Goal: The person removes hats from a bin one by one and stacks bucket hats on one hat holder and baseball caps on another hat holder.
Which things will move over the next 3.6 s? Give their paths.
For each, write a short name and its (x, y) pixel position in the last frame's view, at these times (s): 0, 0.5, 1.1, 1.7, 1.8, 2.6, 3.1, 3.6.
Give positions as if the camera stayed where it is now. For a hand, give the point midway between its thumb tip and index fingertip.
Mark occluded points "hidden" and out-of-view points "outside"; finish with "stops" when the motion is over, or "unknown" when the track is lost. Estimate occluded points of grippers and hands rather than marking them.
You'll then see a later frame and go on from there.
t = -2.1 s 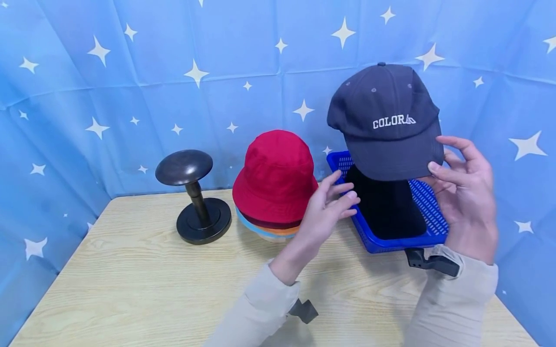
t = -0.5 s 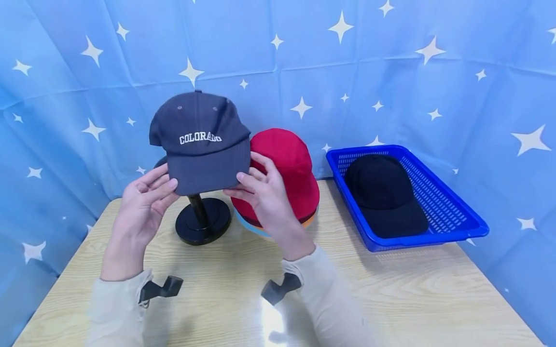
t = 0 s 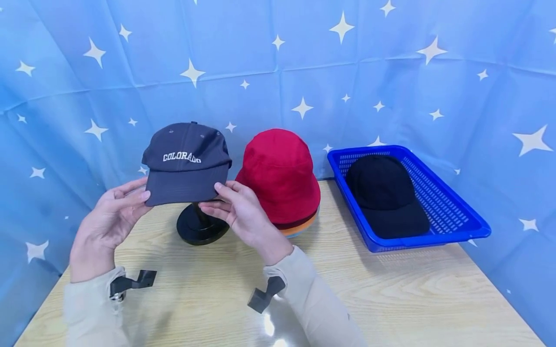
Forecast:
navy Colorado baseball cap: (187, 160) (189, 195) (187, 201) stops
left hand: (154, 187) (166, 219) (172, 229) (176, 232) (176, 231) (165, 223) (139, 180) (220, 185)
right hand: (220, 186) (209, 203) (217, 219) (225, 223) (226, 223) (224, 222) (219, 189) (328, 160)

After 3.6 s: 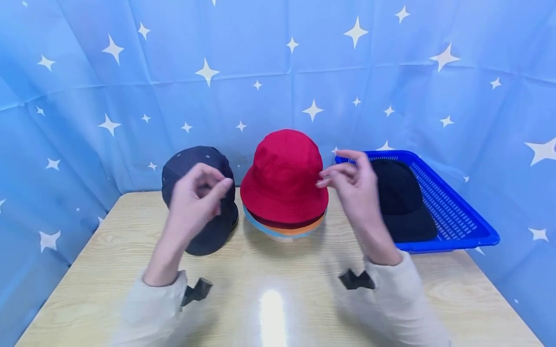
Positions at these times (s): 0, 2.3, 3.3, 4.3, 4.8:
plain black baseball cap: (400, 200) hidden (393, 187) (414, 141) (405, 127)
left hand: (234, 183) (377, 221) (377, 221) (375, 217) (367, 187)

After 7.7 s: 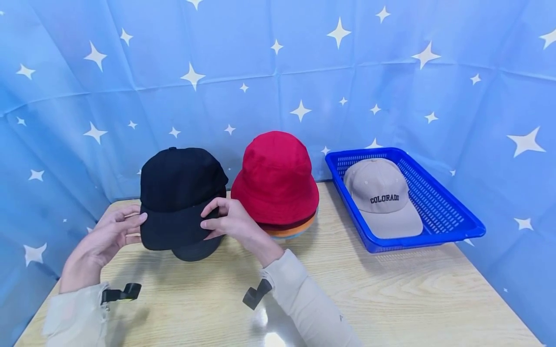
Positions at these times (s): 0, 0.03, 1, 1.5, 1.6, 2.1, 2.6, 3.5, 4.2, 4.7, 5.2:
right hand: (208, 222) (208, 223) (215, 236) (216, 237) (216, 237) (212, 232) (218, 211) (383, 165) (424, 188) (422, 198) (417, 193)

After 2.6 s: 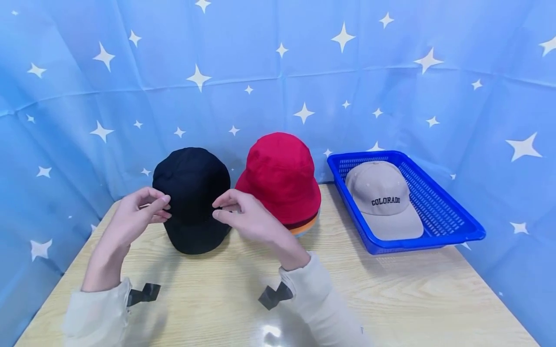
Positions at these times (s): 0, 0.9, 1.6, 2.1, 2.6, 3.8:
beige Colorado baseball cap: (383, 199) (383, 199) (383, 199) (383, 200) (380, 189) (392, 141)
left hand: (174, 200) (306, 217) (366, 219) (375, 224) (375, 224) (363, 190)
right hand: (222, 210) (385, 167) (425, 190) (423, 200) (418, 195) (447, 157)

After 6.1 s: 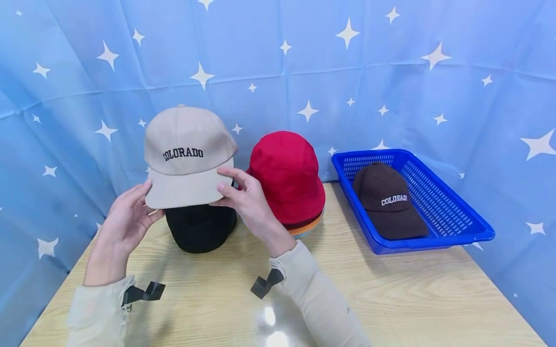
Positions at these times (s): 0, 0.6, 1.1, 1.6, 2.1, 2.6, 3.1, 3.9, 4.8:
beige Colorado baseball cap: (189, 156) (183, 179) (188, 192) (192, 199) stops
left hand: (161, 185) (164, 202) (171, 216) (178, 223) (182, 223) (167, 216) (201, 230) (359, 232) (390, 236)
right hand: (224, 178) (215, 205) (218, 224) (221, 231) (222, 231) (223, 233) (252, 227) (404, 167) (410, 201)

